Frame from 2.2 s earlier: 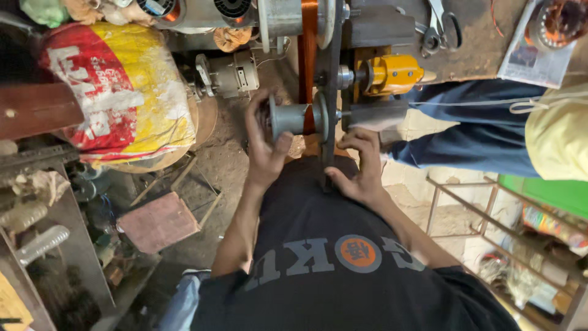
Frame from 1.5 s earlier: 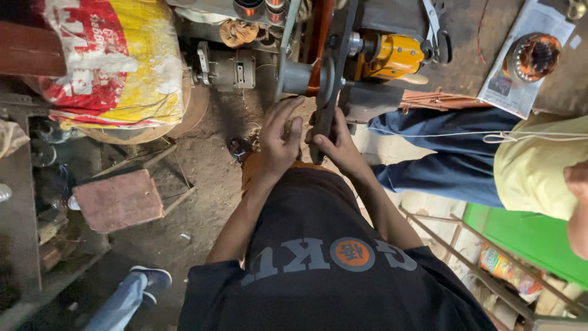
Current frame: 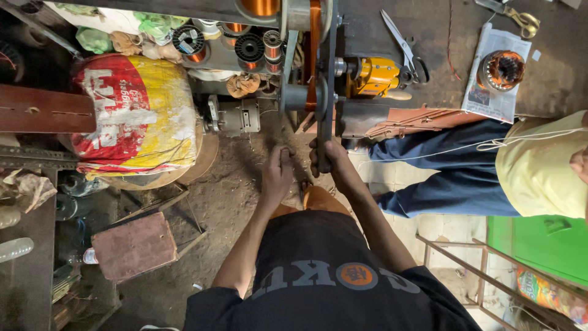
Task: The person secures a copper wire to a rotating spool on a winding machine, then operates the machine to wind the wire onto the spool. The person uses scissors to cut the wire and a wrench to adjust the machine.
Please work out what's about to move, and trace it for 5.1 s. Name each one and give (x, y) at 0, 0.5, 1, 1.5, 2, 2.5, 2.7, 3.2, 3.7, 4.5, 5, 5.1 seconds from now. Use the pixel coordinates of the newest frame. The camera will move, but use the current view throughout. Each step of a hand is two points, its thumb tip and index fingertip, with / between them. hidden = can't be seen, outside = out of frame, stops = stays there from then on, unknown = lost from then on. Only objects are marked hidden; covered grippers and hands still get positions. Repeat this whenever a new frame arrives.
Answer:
metal coil winding frame with spools: (315, 55) (304, 77) (307, 72) (305, 58) (308, 62) (313, 67) (311, 72) (322, 69) (309, 63) (310, 71) (312, 55) (308, 58)
yellow crank handle: (393, 94) (394, 80) (388, 96) (386, 86) (389, 100) (412, 96) (421, 79) (404, 65) (387, 90) (413, 57) (394, 83) (387, 82)
thin copper wire: (287, 147) (287, 142) (286, 157) (286, 155) (283, 156) (286, 159) (285, 159) (287, 167) (284, 168) (283, 174) stops
left hand: (287, 151)/(292, 152) (286, 144)/(292, 147) (288, 161)/(292, 159) (288, 161)/(293, 160) (286, 159)/(289, 161) (285, 163)/(291, 164) (286, 164)/(291, 163) (287, 170)/(292, 170) (287, 173)/(290, 173) (284, 179)/(289, 177) stops
right hand: (328, 142)/(312, 145) (397, 89)/(395, 73) (386, 105)/(388, 104) (388, 107)/(388, 100) (394, 108)/(398, 112) (442, 73)/(442, 95) (452, 48)/(446, 66) (408, 59)/(411, 53) (393, 108)/(392, 106) (433, 24)/(432, 37) (394, 87)/(394, 81) (394, 95)/(391, 93)

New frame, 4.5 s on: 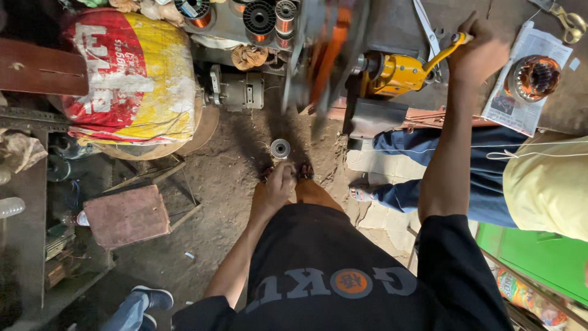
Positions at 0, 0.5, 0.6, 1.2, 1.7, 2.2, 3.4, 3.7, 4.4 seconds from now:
metal coil winding frame with spools: (329, 55) (332, 36) (328, 39) (325, 56) (326, 55) (326, 53) (327, 32) (327, 46) (338, 43)
yellow crank handle: (445, 53) (417, 78) (410, 77) (447, 81) (426, 63) (416, 103) (410, 82) (430, 96) (425, 51)
right hand: (474, 18)/(470, 33) (416, 83)/(416, 76) (415, 91)/(412, 89) (491, 53)/(483, 70) (425, 61)/(425, 60) (433, 100)/(431, 118) (415, 97)/(414, 98) (456, 92)/(457, 93) (427, 47)/(432, 44)

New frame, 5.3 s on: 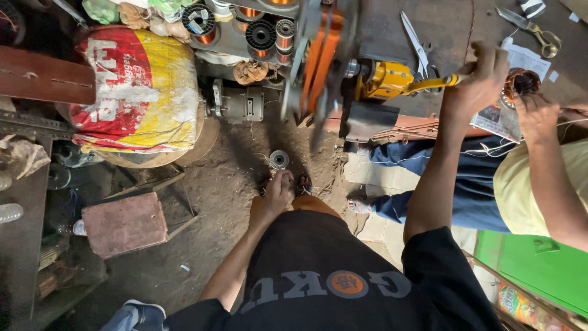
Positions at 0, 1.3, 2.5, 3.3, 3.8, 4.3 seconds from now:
metal coil winding frame with spools: (322, 63) (331, 66) (321, 60) (330, 45) (324, 56) (328, 64)
yellow crank handle: (434, 84) (432, 91) (422, 102) (409, 87) (427, 96) (417, 64)
right hand: (479, 62)/(480, 45) (472, 80)/(489, 43) (449, 86)/(446, 102) (408, 92)/(409, 89) (467, 74)/(457, 94) (422, 58)/(423, 59)

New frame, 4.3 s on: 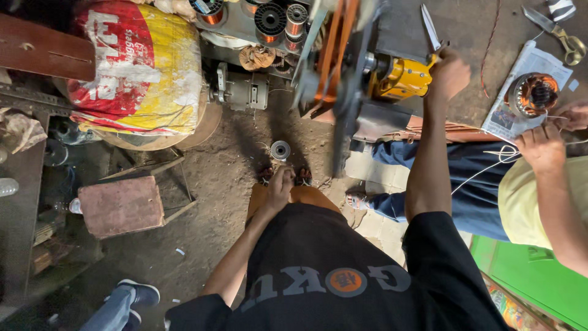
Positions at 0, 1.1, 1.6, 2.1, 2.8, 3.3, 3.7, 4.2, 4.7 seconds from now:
metal coil winding frame with spools: (338, 55) (341, 49) (336, 48) (344, 59) (331, 42) (337, 55) (339, 53) (338, 41) (342, 57)
yellow crank handle: (432, 62) (445, 61) (414, 96) (453, 87) (412, 91) (450, 95) (435, 60) (417, 104) (456, 75)
right hand: (438, 55)/(438, 57) (460, 44)/(461, 42) (418, 109)/(416, 112) (491, 62)/(480, 71) (416, 101)/(414, 107) (491, 70)/(482, 87) (443, 52)/(444, 50) (428, 110)/(426, 120) (496, 42)/(486, 59)

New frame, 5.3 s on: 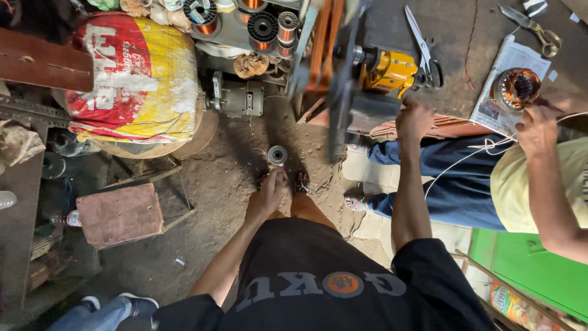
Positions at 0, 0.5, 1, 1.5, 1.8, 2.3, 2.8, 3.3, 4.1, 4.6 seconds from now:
metal coil winding frame with spools: (329, 51) (335, 71) (330, 52) (326, 56) (328, 58) (327, 57) (325, 51) (325, 56) (331, 52) (322, 63)
yellow crank handle: (404, 91) (436, 97) (416, 76) (416, 109) (438, 83) (410, 84) (415, 108) (423, 65) (418, 108) (423, 65)
right hand: (407, 102)/(406, 101) (471, 74)/(465, 87) (417, 64)/(419, 63) (440, 105)/(434, 118) (474, 58)/(466, 71) (408, 83)/(412, 83) (440, 104)/(435, 118) (436, 45)/(443, 48) (450, 102)/(445, 122) (432, 52)/(439, 51)

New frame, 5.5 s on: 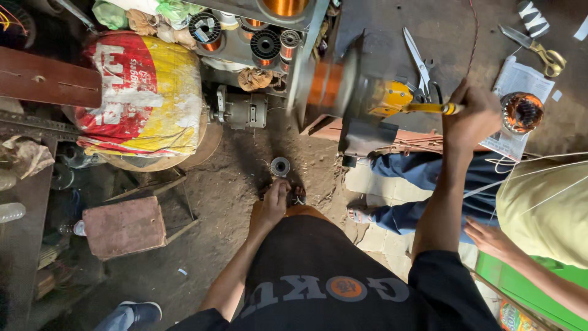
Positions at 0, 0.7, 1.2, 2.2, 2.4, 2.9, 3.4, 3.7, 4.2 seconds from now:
metal coil winding frame with spools: (329, 85) (316, 66) (318, 75) (318, 67) (318, 70) (319, 69) (327, 62) (329, 71) (324, 74)
yellow crank handle: (430, 109) (398, 101) (423, 109) (405, 116) (418, 114) (416, 67) (403, 114) (421, 120) (414, 81)
right hand: (466, 80)/(462, 101) (402, 109)/(401, 107) (465, 85)/(457, 108) (419, 115)/(419, 130) (446, 100)/(443, 119) (425, 58)/(429, 55) (413, 118)/(411, 127) (460, 104)/(450, 127) (427, 68)/(426, 69)

